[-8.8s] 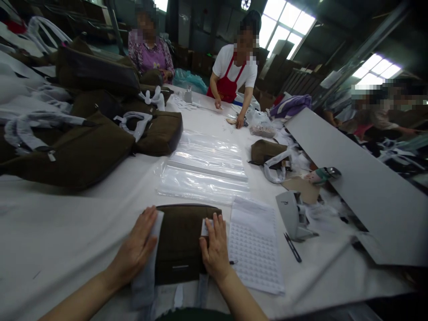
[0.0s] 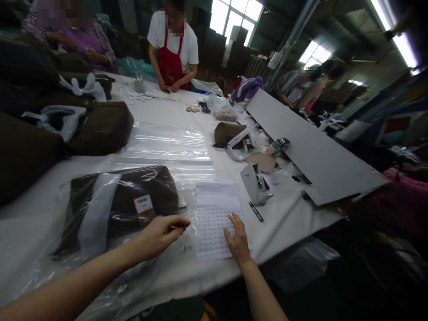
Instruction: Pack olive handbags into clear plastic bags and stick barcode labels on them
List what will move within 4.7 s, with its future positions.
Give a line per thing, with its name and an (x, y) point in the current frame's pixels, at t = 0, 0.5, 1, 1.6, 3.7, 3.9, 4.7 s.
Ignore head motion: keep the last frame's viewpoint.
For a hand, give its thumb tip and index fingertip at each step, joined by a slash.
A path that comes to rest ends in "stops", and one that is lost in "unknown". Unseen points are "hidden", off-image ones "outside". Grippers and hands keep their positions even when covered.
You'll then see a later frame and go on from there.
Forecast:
olive handbag: (117, 210) (117, 210) (117, 210) (117, 210) (117, 210) (117, 210) (103, 217)
clear plastic bag: (107, 227) (107, 227) (107, 227) (107, 227) (107, 227) (99, 208) (94, 198)
sheet of barcode labels: (217, 219) (222, 218) (224, 215) (225, 214) hidden hidden (199, 202)
left hand: (184, 228)/(190, 224) (212, 203)/(206, 204) (219, 205)/(224, 208) (217, 200)/(220, 209) unknown
right hand: (228, 229)/(229, 216) (231, 225)/(233, 216) (226, 209)/(225, 204) (229, 209)/(226, 205) (18, 317)/outside (7, 306)/(21, 282) unknown

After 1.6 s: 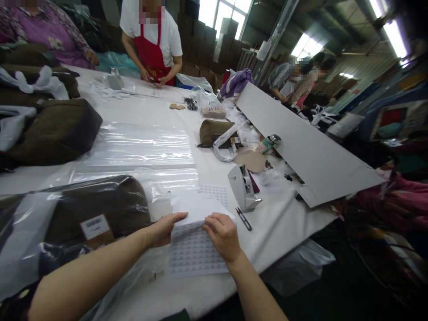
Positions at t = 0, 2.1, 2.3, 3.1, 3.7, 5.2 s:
olive handbag: (70, 225) (70, 225) (70, 225) (48, 248) outside (54, 230)
clear plastic bag: (70, 236) (70, 236) (38, 238) (3, 236) outside (41, 273)
right hand: (206, 225)/(203, 220) outside outside unknown

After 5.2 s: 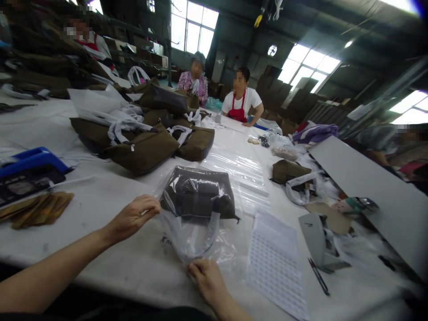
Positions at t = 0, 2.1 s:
clear plastic bag: (199, 217) (198, 225)
left hand: (160, 211)/(161, 214) (191, 221)/(195, 207)
right hand: (190, 268)/(187, 278) (344, 276)/(354, 290)

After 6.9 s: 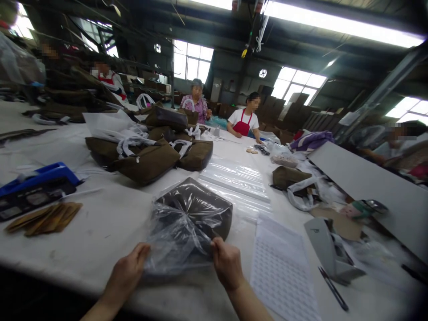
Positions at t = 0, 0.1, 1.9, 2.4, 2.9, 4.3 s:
olive handbag: (191, 218) (189, 221) (188, 198) (188, 198) (195, 217) (210, 205)
clear plastic bag: (187, 232) (185, 234) (185, 199) (185, 199) (191, 228) (205, 215)

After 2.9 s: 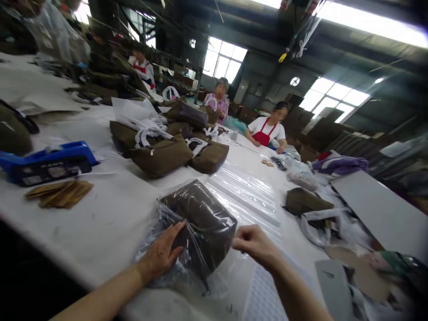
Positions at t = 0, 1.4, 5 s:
olive handbag: (197, 227) (216, 218) hidden
clear plastic bag: (191, 239) (209, 229) hidden
olive handbag: (160, 156) (160, 156) (167, 200)
left hand: (181, 246)/(183, 224) (180, 213)/(181, 217) (147, 194)/(151, 187)

